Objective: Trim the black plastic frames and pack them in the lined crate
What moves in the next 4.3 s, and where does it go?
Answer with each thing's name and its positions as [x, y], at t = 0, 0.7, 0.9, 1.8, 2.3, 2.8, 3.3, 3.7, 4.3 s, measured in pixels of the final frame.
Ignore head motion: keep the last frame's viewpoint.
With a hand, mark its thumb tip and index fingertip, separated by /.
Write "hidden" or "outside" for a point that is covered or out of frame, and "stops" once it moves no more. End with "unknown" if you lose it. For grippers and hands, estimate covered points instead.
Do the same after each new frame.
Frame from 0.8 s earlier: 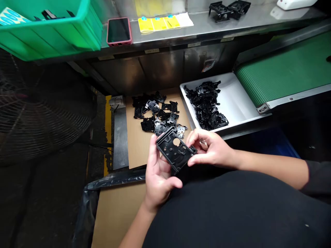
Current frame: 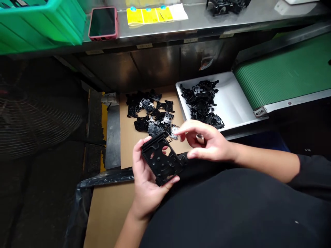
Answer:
black plastic frame: [163, 158] [211, 119] [216, 120] [235, 125] [237, 131] [239, 133] [212, 145] [174, 165] [132, 193]
utility knife: [200, 138] [240, 109] [245, 108] [273, 109] [281, 108] [280, 110] [260, 119] [230, 141] [194, 163]
left hand: [181, 177]/[144, 142] [211, 119]/[206, 114] [213, 120]/[209, 115] [257, 142]/[224, 112] [260, 151]/[243, 128] [266, 156]/[230, 122] [225, 168]/[183, 138] [195, 188]/[142, 159] [165, 216]/[85, 196]
right hand: [186, 164]/[174, 139] [228, 120]/[222, 115] [233, 119]/[228, 115] [259, 131]/[255, 119] [266, 135]/[264, 121] [268, 137]/[262, 118] [247, 150]/[236, 128] [208, 171]/[213, 161] [170, 205]/[182, 182]

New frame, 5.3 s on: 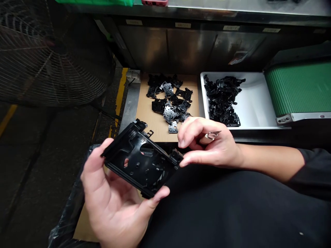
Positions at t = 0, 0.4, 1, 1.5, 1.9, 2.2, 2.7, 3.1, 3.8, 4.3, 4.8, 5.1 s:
black plastic frame: [141, 159] [130, 173] [126, 172] [145, 164] [145, 164] [144, 163] [144, 163] [144, 163] [144, 163] [144, 163] hidden hidden
black plastic frame: [173, 127] [173, 127] [173, 127] [173, 127] [173, 128] [174, 120] [187, 120] [216, 134] [204, 134] [202, 137] [201, 135] [198, 135]
utility knife: [209, 138] [198, 145] [157, 184] [177, 152] [180, 138] [182, 128] [216, 141] [235, 130] [226, 138] [219, 141] stops
left hand: [171, 190]/[99, 151] [165, 199]/[81, 170] [131, 181]/[113, 165] [145, 162]/[141, 162] [143, 160]/[138, 160] [152, 153]/[150, 151] [191, 136]/[170, 113] [196, 133]/[206, 141] [209, 147]/[178, 117] [208, 151]/[176, 119] [208, 150]/[175, 116] [205, 147]/[170, 117]
right hand: [179, 174]/[185, 151] [168, 186]/[171, 162] [146, 193]/[133, 189] [171, 156]/[170, 154] [176, 137]/[175, 131] [175, 128]/[177, 127] [202, 122]/[205, 125] [218, 118]/[218, 123] [230, 141]/[224, 141] [224, 144]/[222, 145] [221, 142]/[218, 144] [218, 143]/[218, 145]

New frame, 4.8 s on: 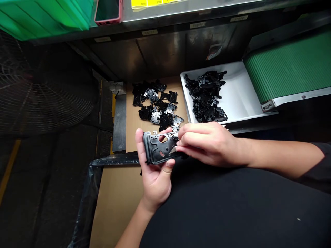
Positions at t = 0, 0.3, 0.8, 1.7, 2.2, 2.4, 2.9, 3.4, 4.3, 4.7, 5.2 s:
black plastic frame: [162, 147] [164, 145] [165, 145] [161, 150] [167, 137] [169, 139] [169, 144] [168, 144] [159, 157] [148, 158] [134, 169]
utility knife: [181, 146] [182, 147] [201, 134] [203, 129] [204, 127] [205, 128] [204, 133] [205, 137] [205, 143] [199, 142] [188, 149]
left hand: [174, 159]/[137, 132] [172, 156]/[138, 131] [163, 158]/[142, 128] [177, 177]/[140, 130] [147, 154]/[167, 132] [147, 152]/[172, 136] [146, 157]/[171, 145] [172, 166]/[155, 129] [181, 185]/[154, 161] [182, 185]/[127, 147] [174, 193]/[114, 151]
right hand: [181, 151]/[184, 151] [180, 151]/[184, 152] [186, 155]/[177, 135] [187, 159]/[175, 133] [184, 151]/[190, 138] [184, 150]/[193, 139] [184, 155]/[192, 143] [185, 159]/[184, 145] [191, 167]/[182, 154] [184, 165]/[175, 152] [174, 172]/[165, 159]

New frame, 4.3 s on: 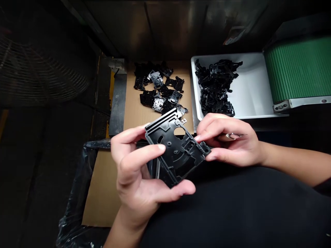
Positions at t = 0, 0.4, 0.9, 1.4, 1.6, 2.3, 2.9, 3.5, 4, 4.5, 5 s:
black plastic frame: [177, 147] [163, 147] [144, 157] [126, 160] [118, 162] [95, 170] [44, 181] outside outside outside [115, 170]
utility knife: [228, 136] [220, 135] [205, 141] [192, 144] [187, 145] [173, 152] [143, 153] [103, 167] [72, 183] [78, 195] [121, 184]
left hand: [191, 181]/[163, 150] [192, 181]/[130, 129] [180, 188]/[113, 133] [162, 184]/[97, 138] [155, 182]/[90, 140] [139, 185]/[67, 151] [123, 188]/[19, 161] [101, 197]/outside [92, 212]/outside [48, 235]/[11, 196] [120, 165]/[116, 165]
right hand: [205, 162]/[197, 146] [196, 158]/[188, 142] [183, 165]/[175, 149] [168, 168]/[162, 152] [161, 173]/[158, 152] [141, 184]/[142, 161] [108, 185]/[110, 164] [73, 203]/[69, 183] [44, 217]/[41, 195] [65, 211]/[46, 207] [114, 193]/[113, 188]

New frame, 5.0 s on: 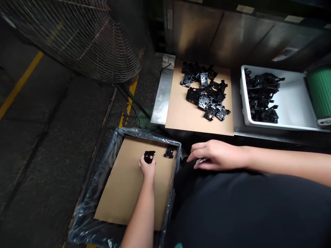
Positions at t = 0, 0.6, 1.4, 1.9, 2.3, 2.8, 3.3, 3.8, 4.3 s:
black plastic frame: [149, 157] [162, 149] [171, 146] [171, 146] [171, 146] [171, 146] hidden hidden hidden
black plastic frame: [210, 113] [210, 113] [219, 119] [248, 111] [245, 116] [245, 119] [255, 115] [268, 115] [267, 111]
utility knife: [200, 161] [214, 132] [252, 128] [273, 122] [298, 113] [296, 116] [330, 110] outside outside
left hand: [152, 154]/[147, 153] [163, 149]/[157, 147] [226, 118]/[220, 110] [266, 113]/[246, 93] [280, 120]/[242, 94] [278, 124]/[244, 97] [298, 109]/[265, 87] [307, 136]/[278, 82] [310, 129]/[286, 71]
right hand: [196, 169]/[188, 165] [209, 134]/[205, 132] [244, 124]/[241, 125] [320, 115]/[301, 112] [306, 115]/[298, 119] [303, 119]/[292, 124] [308, 121]/[301, 104] outside outside/[330, 88]

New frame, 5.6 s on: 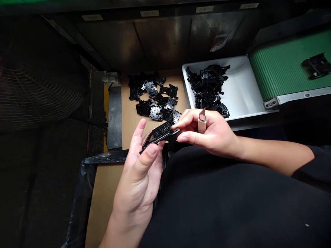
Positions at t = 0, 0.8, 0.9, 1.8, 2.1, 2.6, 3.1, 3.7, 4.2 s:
black plastic frame: [160, 136] [161, 148] [160, 149] [158, 149] [159, 150] [159, 153] [156, 155] [157, 168] [151, 169]
utility knife: [202, 122] [212, 145] [212, 146] [204, 136] [204, 136] [205, 140] [211, 151] [213, 155] [211, 155]
left hand: [156, 140]/[145, 121] [178, 175]/[121, 152] [178, 176]/[136, 149] [142, 159]/[148, 144] [143, 160]/[148, 146] [145, 165]/[146, 148] [166, 183]/[114, 145] [175, 202]/[135, 172] [177, 201]/[112, 185]
right hand: [175, 141]/[177, 133] [191, 163]/[183, 152] [192, 163]/[183, 153] [178, 156]/[176, 145] [179, 158]/[177, 146] [179, 162]/[177, 149] [185, 175]/[176, 158] [188, 177]/[177, 163] [186, 178]/[176, 163]

